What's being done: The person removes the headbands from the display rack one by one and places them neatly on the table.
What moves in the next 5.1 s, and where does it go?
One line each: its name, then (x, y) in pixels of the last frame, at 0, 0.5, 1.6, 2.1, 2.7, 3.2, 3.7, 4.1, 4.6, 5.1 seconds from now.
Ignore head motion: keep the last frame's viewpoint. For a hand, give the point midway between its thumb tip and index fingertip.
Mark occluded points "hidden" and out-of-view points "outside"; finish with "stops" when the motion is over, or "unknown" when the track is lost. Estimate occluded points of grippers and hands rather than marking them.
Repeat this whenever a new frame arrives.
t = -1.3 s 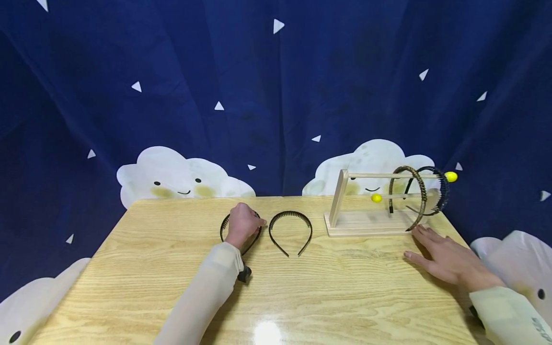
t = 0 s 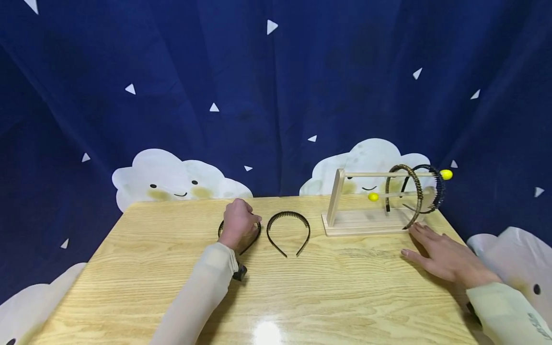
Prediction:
left hand: (257, 217) (284, 207) (344, 196) (358, 183) (371, 177) (388, 175) (396, 172) (403, 174) (414, 172) (415, 177)

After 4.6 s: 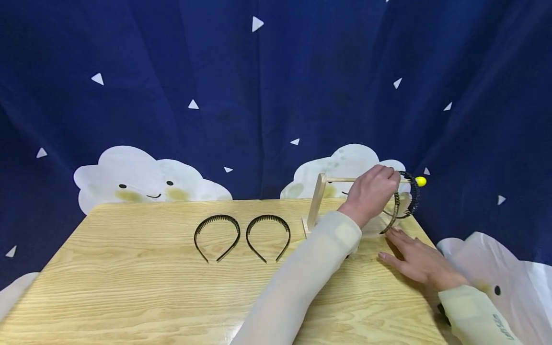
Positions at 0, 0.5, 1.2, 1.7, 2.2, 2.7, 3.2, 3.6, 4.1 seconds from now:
brown and gold patterned headband: (385, 199) (385, 200) (394, 200) (390, 191) (390, 184) (393, 176) (395, 170) (393, 166) (384, 166)
left hand: (393, 178) (393, 183) (393, 178) (392, 170) (394, 162) (399, 153) (400, 144) (396, 138) (376, 134)

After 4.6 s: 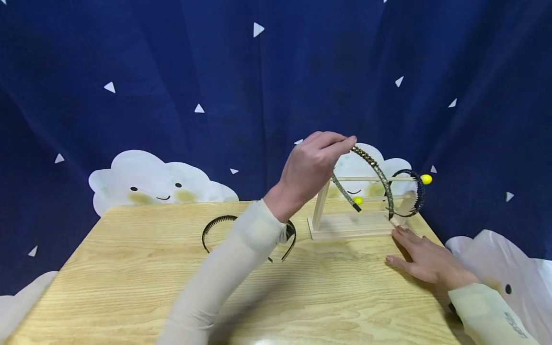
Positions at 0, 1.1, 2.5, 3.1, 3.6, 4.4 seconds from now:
brown and gold patterned headband: (361, 179) (298, 226) (285, 265) (287, 278) (295, 286) (300, 287)
left hand: (348, 141) (297, 195) (284, 236) (288, 247) (300, 256) (304, 252)

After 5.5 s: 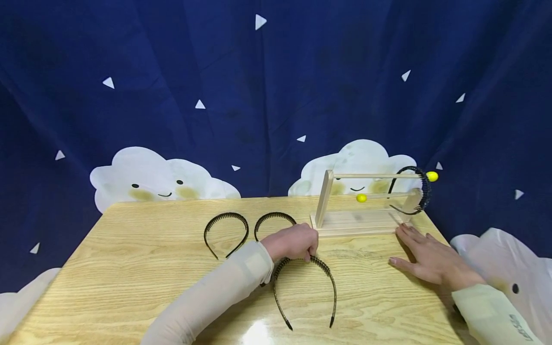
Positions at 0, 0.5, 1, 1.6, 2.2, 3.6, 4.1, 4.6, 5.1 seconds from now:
left hand: (310, 253) (311, 253) (312, 253) (314, 249) (341, 237) (400, 211) (411, 193) (423, 187) (435, 188)

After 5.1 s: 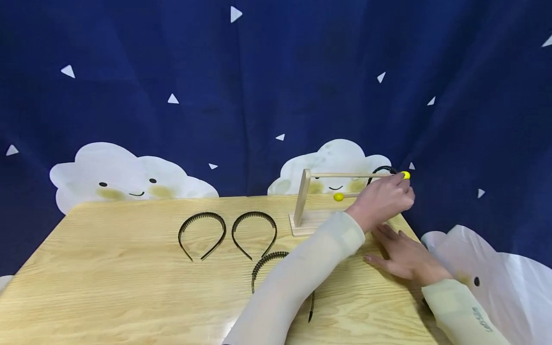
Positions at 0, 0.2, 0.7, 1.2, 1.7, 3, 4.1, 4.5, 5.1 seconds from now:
black toothed headband: (386, 188) (386, 188) (387, 187) (388, 186) (386, 178) (395, 164) (383, 156) (378, 158) (365, 166)
left hand: (407, 187) (408, 188) (406, 197) (406, 189) (404, 178) (413, 158) (393, 151) (374, 156) (340, 164)

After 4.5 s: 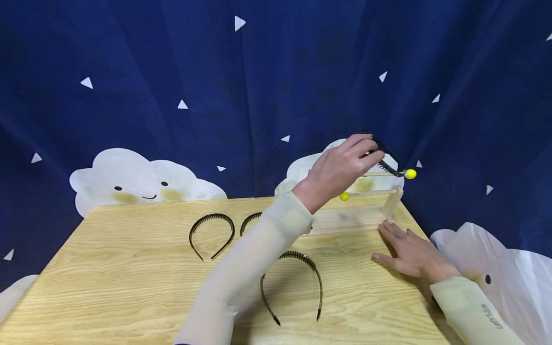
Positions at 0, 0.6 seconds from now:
black toothed headband: (379, 155) (367, 163)
left hand: (377, 154) (343, 163)

